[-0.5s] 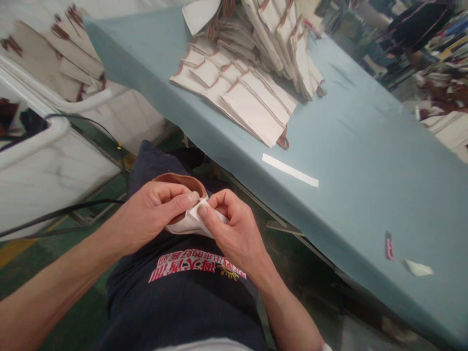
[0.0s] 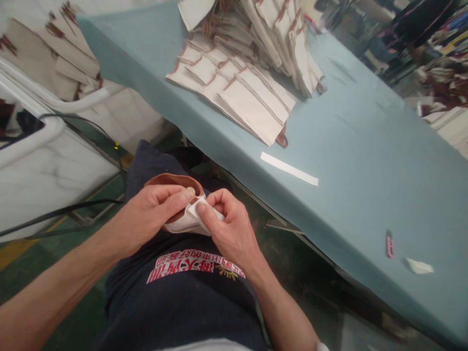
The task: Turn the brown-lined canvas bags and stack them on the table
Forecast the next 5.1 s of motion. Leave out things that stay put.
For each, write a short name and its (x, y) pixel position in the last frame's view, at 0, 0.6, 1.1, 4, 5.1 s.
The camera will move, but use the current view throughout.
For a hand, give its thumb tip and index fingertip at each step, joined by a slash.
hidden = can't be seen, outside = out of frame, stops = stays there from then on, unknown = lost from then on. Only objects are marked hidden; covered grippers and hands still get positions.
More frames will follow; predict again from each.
left hand: (196, 195)/(190, 216) (199, 197)/(187, 214) (203, 198)/(183, 213) (192, 208)/(189, 221) (188, 203)/(175, 222)

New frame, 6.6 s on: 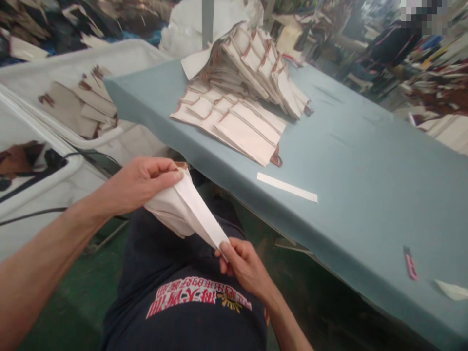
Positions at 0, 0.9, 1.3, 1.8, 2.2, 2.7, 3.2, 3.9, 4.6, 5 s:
cream canvas bag with brown lining: (184, 207) (179, 230) (176, 249) (177, 263) (174, 267) (177, 266) (174, 279) (179, 272) (187, 266) (188, 271)
right hand: (219, 240)/(213, 259) (236, 248)/(233, 236) (147, 274)/(155, 193) (157, 257)/(203, 237) (149, 266)/(202, 245) (160, 263)/(201, 249) (145, 283)/(199, 256) (165, 266)/(203, 249) (183, 242)/(193, 246) (179, 242)/(198, 252)

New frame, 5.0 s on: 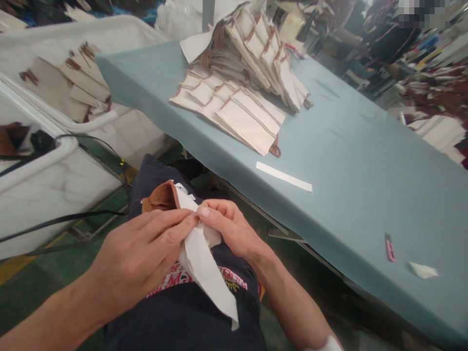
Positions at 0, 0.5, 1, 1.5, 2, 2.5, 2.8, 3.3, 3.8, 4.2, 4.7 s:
cream canvas bag with brown lining: (195, 244) (191, 248) (200, 247) (207, 242) (200, 243) (196, 240) (196, 244) (201, 248) (203, 246) (202, 245) (199, 243)
left hand: (174, 238)/(202, 221) (192, 211)/(162, 241) (196, 226)/(184, 250) (198, 217)/(191, 240) (204, 215)/(176, 238) (194, 209)/(186, 235) (198, 225)/(182, 244) (208, 224)/(182, 244) (209, 222)/(193, 242) (206, 219)/(189, 241) (203, 219)/(184, 240)
right hand: (188, 213)/(202, 228) (184, 228)/(207, 236) (200, 230)/(209, 241) (205, 221)/(216, 229) (192, 208)/(218, 234) (204, 207)/(210, 227) (197, 216)/(209, 227) (191, 244)/(210, 229) (196, 247)/(215, 231) (200, 239)/(213, 230) (194, 230)/(211, 230)

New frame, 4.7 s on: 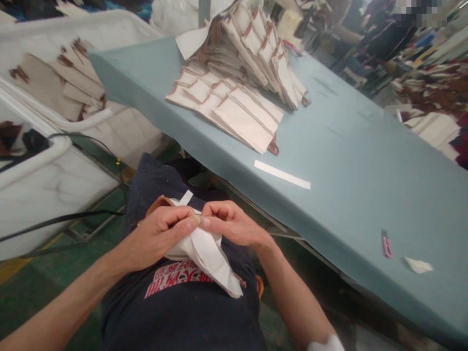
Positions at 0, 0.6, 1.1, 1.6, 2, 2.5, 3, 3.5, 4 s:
left hand: (200, 219)/(181, 241) (203, 220)/(184, 244) (206, 227)/(184, 244) (203, 224)/(192, 239) (203, 229)/(186, 244) (202, 227)/(197, 237) (203, 221)/(197, 232) (206, 220)/(204, 229) (210, 220)/(206, 230)
right hand: (190, 231)/(208, 230) (190, 224)/(209, 232) (191, 220)/(211, 229) (194, 212)/(206, 224) (188, 230)/(204, 225) (186, 236)/(201, 226) (186, 229)/(196, 218) (190, 227)/(200, 223) (193, 227)/(202, 222)

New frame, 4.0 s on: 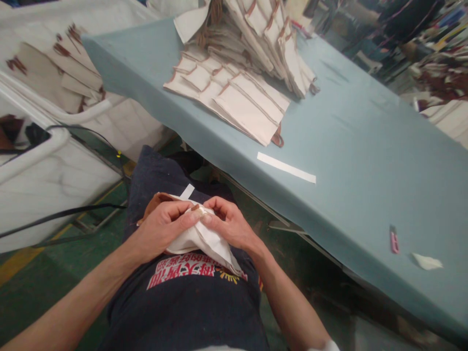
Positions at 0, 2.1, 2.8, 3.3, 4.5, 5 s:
cream canvas bag with brown lining: (193, 235) (192, 244) (200, 228) (192, 227) (189, 225) (189, 224)
left hand: (209, 214)/(206, 224) (199, 228)/(187, 247) (210, 211)/(203, 227) (200, 211)/(198, 227) (198, 206)/(190, 223) (199, 206)/(191, 224)
right hand: (191, 221)/(202, 216) (189, 237)/(193, 201) (195, 240)/(204, 192) (183, 242)/(191, 201) (180, 242)/(191, 224) (181, 240)/(192, 225)

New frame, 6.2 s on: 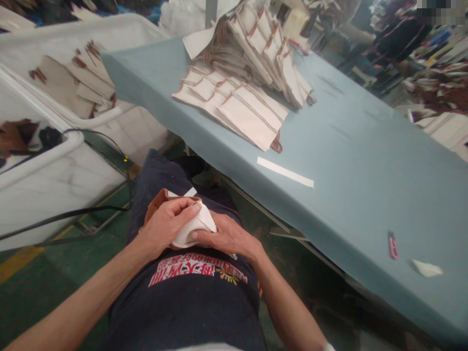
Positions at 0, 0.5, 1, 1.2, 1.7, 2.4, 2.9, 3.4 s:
cream canvas bag with brown lining: (192, 225) (190, 225) (190, 230) (189, 233) (193, 231) (198, 225) (189, 229) (182, 234)
left hand: (211, 206)/(199, 218) (211, 209)/(197, 220) (202, 219)/(193, 234) (200, 229)/(195, 243) (203, 232)/(195, 237) (213, 230)/(205, 236) (202, 235)/(196, 250) (192, 239)/(192, 250)
right hand: (189, 237)/(192, 227) (188, 238)/(190, 227) (185, 246)/(190, 233) (186, 252)/(191, 240) (185, 255)/(191, 242) (189, 253)/(192, 244) (187, 256)/(188, 250) (181, 257)/(185, 252)

